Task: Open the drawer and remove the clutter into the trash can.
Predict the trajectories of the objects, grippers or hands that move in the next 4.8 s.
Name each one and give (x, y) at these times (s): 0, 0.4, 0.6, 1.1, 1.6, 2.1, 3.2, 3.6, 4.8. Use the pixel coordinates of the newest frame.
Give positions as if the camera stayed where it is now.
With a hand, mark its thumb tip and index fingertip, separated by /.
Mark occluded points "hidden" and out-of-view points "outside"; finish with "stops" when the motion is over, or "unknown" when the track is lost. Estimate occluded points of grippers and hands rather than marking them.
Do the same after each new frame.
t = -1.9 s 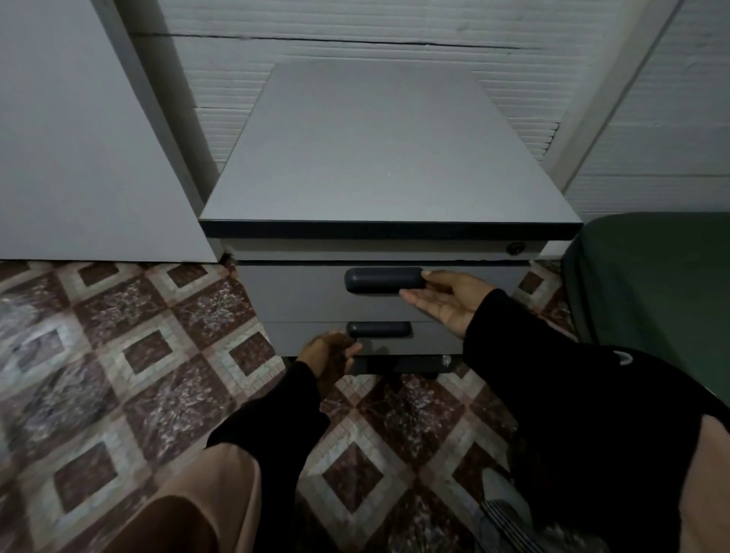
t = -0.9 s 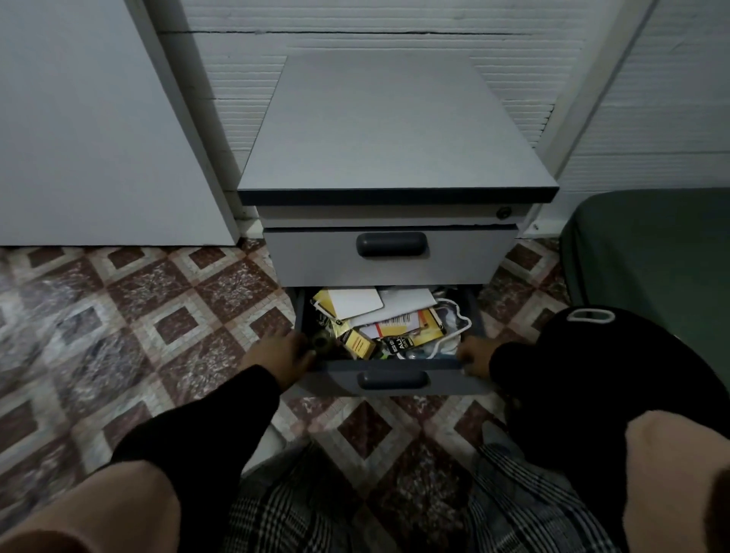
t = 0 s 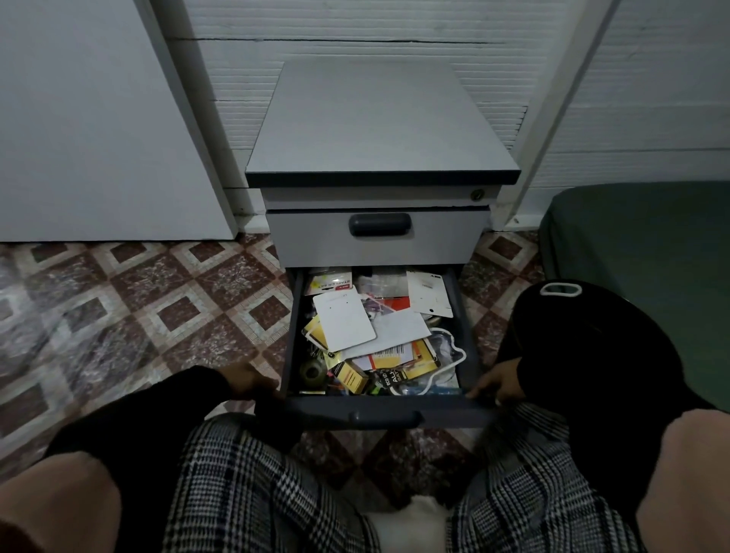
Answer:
dark round trash can: (595, 348) (595, 348) (595, 348) (595, 348) (574, 354) (545, 340) (555, 335) stops
white jewellery card: (343, 319) (343, 319) (343, 319) (343, 319) (343, 319) (343, 319) (343, 328) (341, 343) (382, 319)
white packet with yellow header and backing card: (394, 331) (394, 331) (394, 331) (394, 331) (394, 331) (394, 331) (394, 331) (394, 345) (463, 308)
right hand: (501, 397)/(472, 391) (508, 405)/(475, 403) (504, 407)/(474, 401) (571, 372)/(550, 346) (653, 395)/(643, 371) (612, 383)/(604, 355) (402, 335)/(431, 291) (403, 365)/(401, 317) (515, 309)/(506, 288)

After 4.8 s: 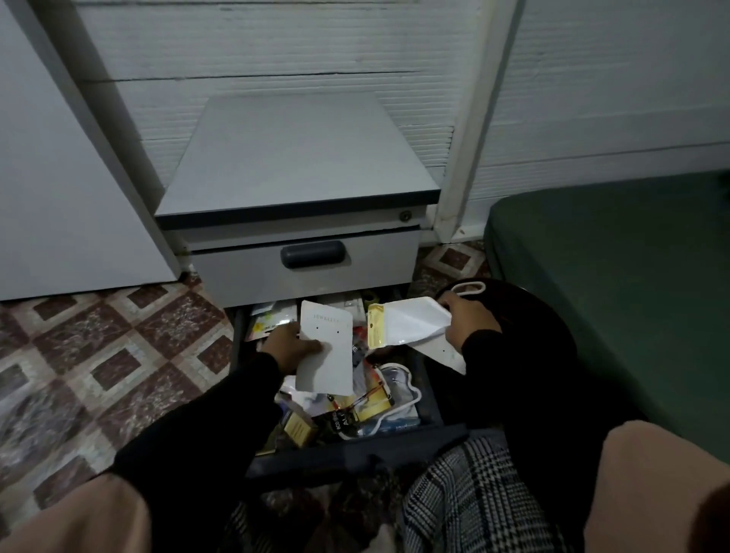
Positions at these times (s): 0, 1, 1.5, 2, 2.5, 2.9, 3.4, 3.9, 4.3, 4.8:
white jewellery card: (325, 349) (493, 378) stops
white packet with yellow header and backing card: (413, 325) (463, 356) stops
pink and white blister pack: (271, 320) (271, 320) (271, 320) (271, 320) (290, 326) (304, 333) (302, 327) (312, 337) (331, 350) (350, 339)
white stapler set package: (337, 313) (337, 313) (337, 313) (337, 313) (340, 317) (361, 339) (368, 352) (364, 362) (370, 362) (404, 347)
left hand: (325, 343)/(317, 334) (428, 329)/(418, 316) (329, 343)/(325, 330) (267, 340)/(272, 306) (272, 351)/(287, 327) (296, 372)/(300, 349) (333, 387)/(298, 343) (331, 376)/(303, 347) (328, 379)/(312, 348) (352, 364)/(331, 338)
right hand: (455, 322)/(445, 302) (504, 331)/(531, 306) (406, 336)/(423, 307) (355, 333)/(343, 306) (357, 331)/(341, 319) (378, 362)/(362, 361) (368, 363)/(391, 341) (368, 366)/(393, 350) (376, 369)/(381, 361) (414, 354)/(414, 346)

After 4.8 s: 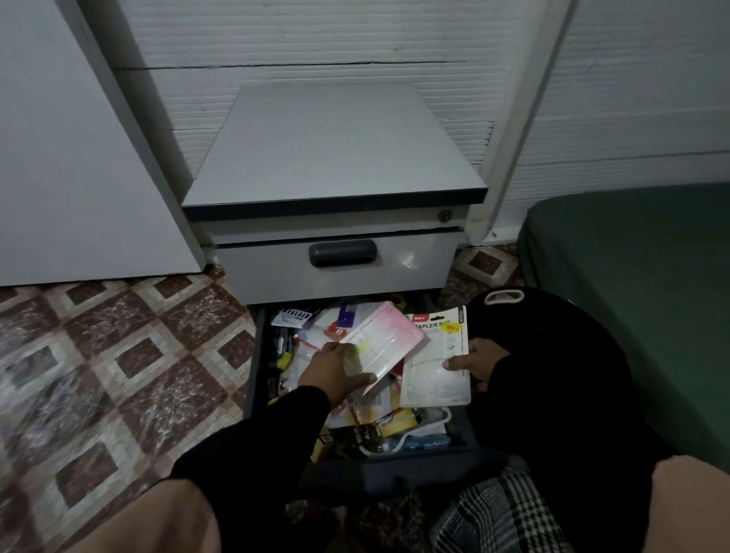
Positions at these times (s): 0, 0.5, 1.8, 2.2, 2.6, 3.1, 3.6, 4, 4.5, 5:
pink and white blister pack: (378, 345) (534, 338) hidden hidden hidden hidden hidden hidden hidden hidden
white stapler set package: (436, 358) (587, 345) hidden hidden hidden hidden hidden hidden hidden hidden
clear plastic wrapper: hidden (322, 335) (322, 335) (322, 335) (323, 335) (322, 339) (323, 345) (318, 331) (377, 347) (509, 328)
plastic bags with red label: (373, 341) (373, 341) (373, 341) (373, 341) (372, 338) (375, 340) (383, 353) (393, 343) (459, 329) (579, 339)
left hand: (379, 374)/(357, 343) (529, 338)/(496, 314) (340, 400)/(315, 349) (346, 407)/(323, 345) (311, 376)/(315, 350) (296, 358)/(316, 347) (279, 350)/(297, 335) (273, 332)/(286, 319) (339, 309)/(350, 301) (493, 298)/(506, 289)
right hand: (448, 367)/(447, 357) (591, 349)/(592, 347) (389, 378)/(398, 327) (377, 380)/(373, 328) (395, 372)/(384, 350) (391, 355)/(384, 346) (425, 349)/(407, 334) (445, 336)/(437, 321) (502, 329)/(505, 311) (617, 342)/(625, 333)

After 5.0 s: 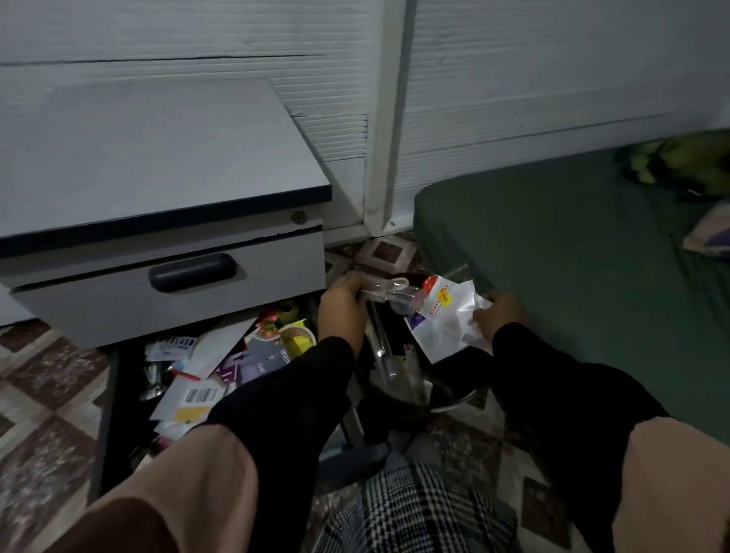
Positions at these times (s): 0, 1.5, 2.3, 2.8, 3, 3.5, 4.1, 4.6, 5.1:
small clear packets with barcode: (194, 401) (200, 403) (205, 393) (180, 365) (189, 365) (190, 371) (179, 369) (276, 352) (401, 331)
grey spoon label with red-edged barcode packet: (265, 358) (266, 382) (274, 382) (261, 394) (257, 396) (250, 390) (285, 380) (357, 352) (448, 324)
left hand: (357, 294)/(370, 283) (198, 419)/(187, 386) (203, 413)/(196, 385) (163, 401)/(175, 359) (170, 405)/(187, 366) (179, 408)/(187, 390) (160, 405)/(176, 379) (261, 342)/(267, 339) (389, 316)/(382, 303)
right hand: (476, 314)/(483, 304) (266, 399)/(289, 356) (292, 389)/(300, 370) (275, 409)/(274, 403) (259, 403)/(266, 403) (247, 411)/(254, 406) (279, 386)/(285, 392) (382, 351)/(387, 356) (460, 322)/(469, 325)

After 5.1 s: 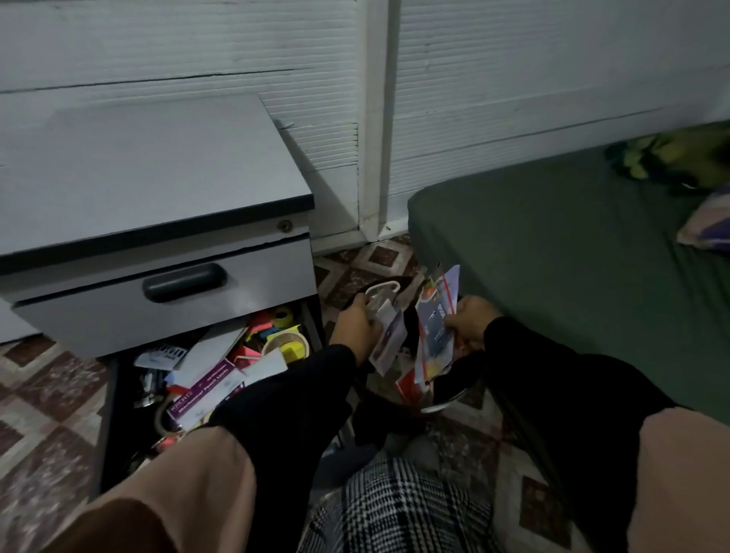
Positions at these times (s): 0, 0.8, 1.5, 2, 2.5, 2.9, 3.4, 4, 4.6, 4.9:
grey spoon label with red-edged barcode packet: (436, 325) (382, 359) (382, 359) (382, 359) (382, 359) (382, 359) (382, 359) (382, 359) hidden hidden
small yellow cardboard box: (156, 496) (156, 496) (156, 496) (156, 496) (184, 488) (193, 443) (199, 412) (194, 416) (164, 377) (211, 328)
white and purple pencil lead packets with QR code: (217, 390) (217, 390) (217, 390) (214, 398) (230, 394) (283, 366) (292, 407) (274, 413) (317, 362) (346, 340)
left hand: (374, 319)/(368, 306) (260, 385)/(246, 362) (194, 442)/(182, 397) (188, 466)/(184, 417) (171, 498)/(178, 467) (183, 455)/(179, 456) (206, 421)/(204, 437) (197, 428)/(187, 441) (164, 403)/(163, 418) (209, 358)/(197, 369)
right hand: (444, 323)/(452, 325) (337, 349)/(341, 341) (234, 439)/(227, 375) (222, 434)/(220, 386) (256, 377)/(235, 363) (286, 356)/(286, 346) (288, 406)/(290, 394) (265, 427)/(287, 401) (306, 382)/(309, 365) (339, 359)/(342, 343)

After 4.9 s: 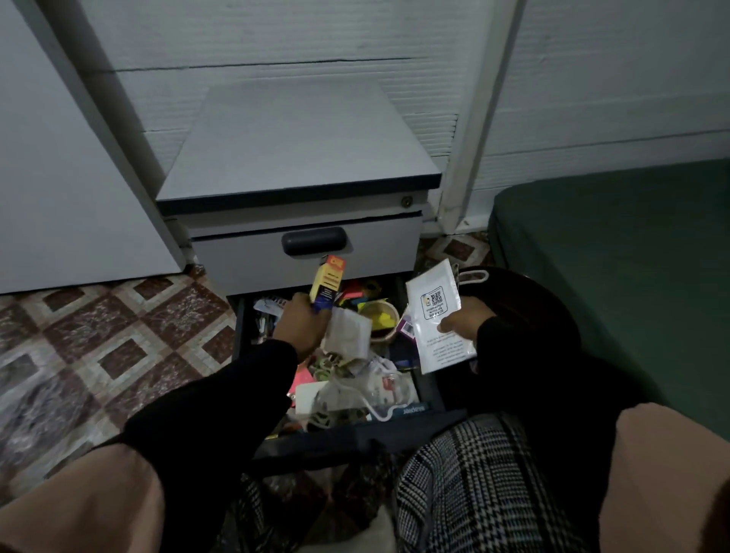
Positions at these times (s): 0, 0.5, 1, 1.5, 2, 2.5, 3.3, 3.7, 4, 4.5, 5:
small yellow cardboard box: (326, 284) (469, 269) (451, 336) (451, 336) (451, 336) (451, 336) hidden hidden hidden hidden hidden
white and purple pencil lead packets with QR code: (439, 316) (527, 311) (478, 342) (478, 342) (478, 342) (478, 342) hidden hidden hidden hidden hidden
white card with red edge: (310, 309) (310, 309) (310, 309) (310, 309) (318, 302) (321, 323) (294, 346) (310, 344) (351, 334) (454, 328) (462, 334)
yellow card with clear white-rimmed packaging: (347, 338) (347, 338) (347, 338) (347, 338) (345, 345) (352, 348) (375, 345) (412, 332) (440, 323) (528, 318) (509, 336)
left hand: (336, 306)/(324, 313) (473, 290)/(453, 271) (429, 319)/(412, 299) (312, 337)/(304, 317) (319, 325)/(303, 306) (322, 349)/(292, 319) (287, 361)/(288, 352) (300, 354)/(300, 350) (348, 344)/(348, 336) (455, 325)/(448, 326) (419, 325)/(411, 319)
right hand: (444, 328)/(444, 315) (529, 318)/(535, 309) (491, 321)/(498, 312) (375, 332)/(381, 324) (347, 351)/(371, 343) (365, 354)/(378, 345) (392, 331)/(391, 321) unknown

